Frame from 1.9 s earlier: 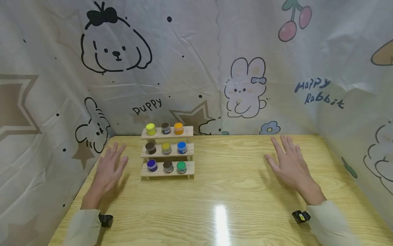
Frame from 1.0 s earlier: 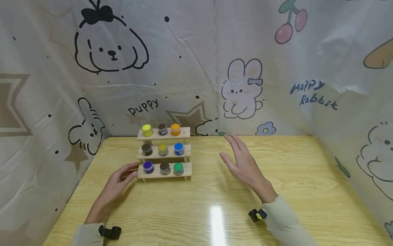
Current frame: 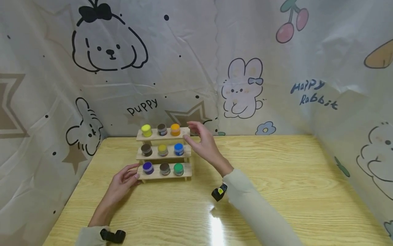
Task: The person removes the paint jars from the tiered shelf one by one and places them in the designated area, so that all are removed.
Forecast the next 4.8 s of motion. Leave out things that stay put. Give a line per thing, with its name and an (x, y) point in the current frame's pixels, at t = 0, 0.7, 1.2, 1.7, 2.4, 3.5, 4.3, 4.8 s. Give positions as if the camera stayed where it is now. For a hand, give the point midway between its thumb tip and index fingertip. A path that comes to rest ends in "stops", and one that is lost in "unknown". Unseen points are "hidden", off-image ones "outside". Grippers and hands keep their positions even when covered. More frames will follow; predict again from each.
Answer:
orange paint jar: (176, 130) (176, 130) (175, 129) (186, 127) (203, 138) (205, 149) stops
right hand: (185, 129) (178, 127) (175, 128) (185, 127) (202, 137) (204, 147) (206, 145) (196, 133)

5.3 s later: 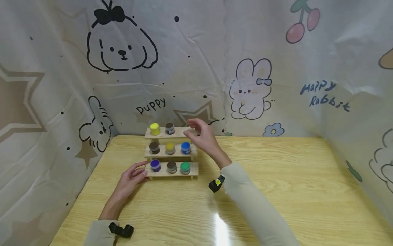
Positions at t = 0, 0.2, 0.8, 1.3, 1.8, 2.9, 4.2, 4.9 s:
dark brown paint jar: (170, 128) (170, 128) (169, 128) (170, 128) (180, 126) (216, 137) (227, 149) (226, 150)
right hand: (186, 127) (180, 125) (170, 125) (169, 126) (180, 125) (216, 136) (227, 147) (229, 140)

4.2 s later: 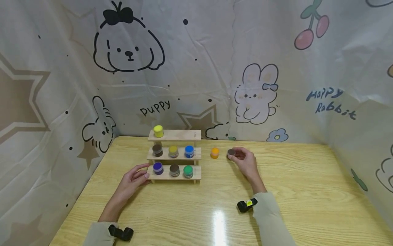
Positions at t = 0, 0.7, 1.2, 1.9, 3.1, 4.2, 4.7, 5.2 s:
bright yellow paint jar: (158, 131) (158, 131) (158, 131) (158, 131) (158, 130) (175, 127) (194, 131) (216, 138)
right hand: (230, 152) (232, 145) (222, 141) (181, 129) (159, 128) (175, 126) (194, 130) (214, 137)

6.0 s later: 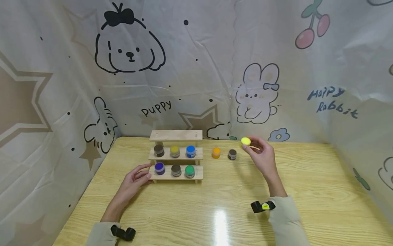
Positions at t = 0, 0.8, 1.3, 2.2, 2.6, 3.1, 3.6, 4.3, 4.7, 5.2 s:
bright yellow paint jar: (246, 143) (250, 153) stops
right hand: (243, 141) (248, 151) (248, 153) (250, 143) (240, 142) (217, 147) (197, 149) (190, 149) (190, 149) (194, 150)

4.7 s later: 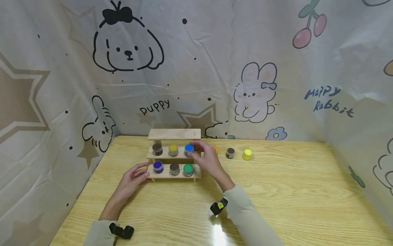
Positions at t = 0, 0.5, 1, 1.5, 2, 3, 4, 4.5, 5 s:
blue paint jar: (189, 150) (193, 149) (206, 152) (212, 156) (217, 159) (215, 164) stops
right hand: (189, 148) (193, 148) (204, 151) (211, 155) (216, 157) (214, 163) (202, 154) (186, 148) (174, 148)

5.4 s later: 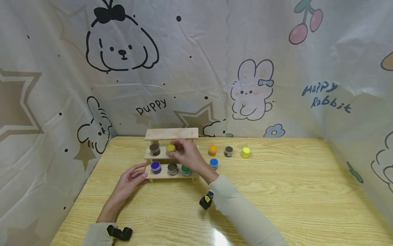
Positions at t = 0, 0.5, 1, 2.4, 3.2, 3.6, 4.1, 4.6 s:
mustard yellow paint jar: (171, 150) (173, 149) (180, 148) (221, 153) (231, 161) (231, 164) stops
right hand: (171, 147) (172, 147) (180, 147) (219, 151) (229, 159) (229, 162) (230, 164) (229, 155)

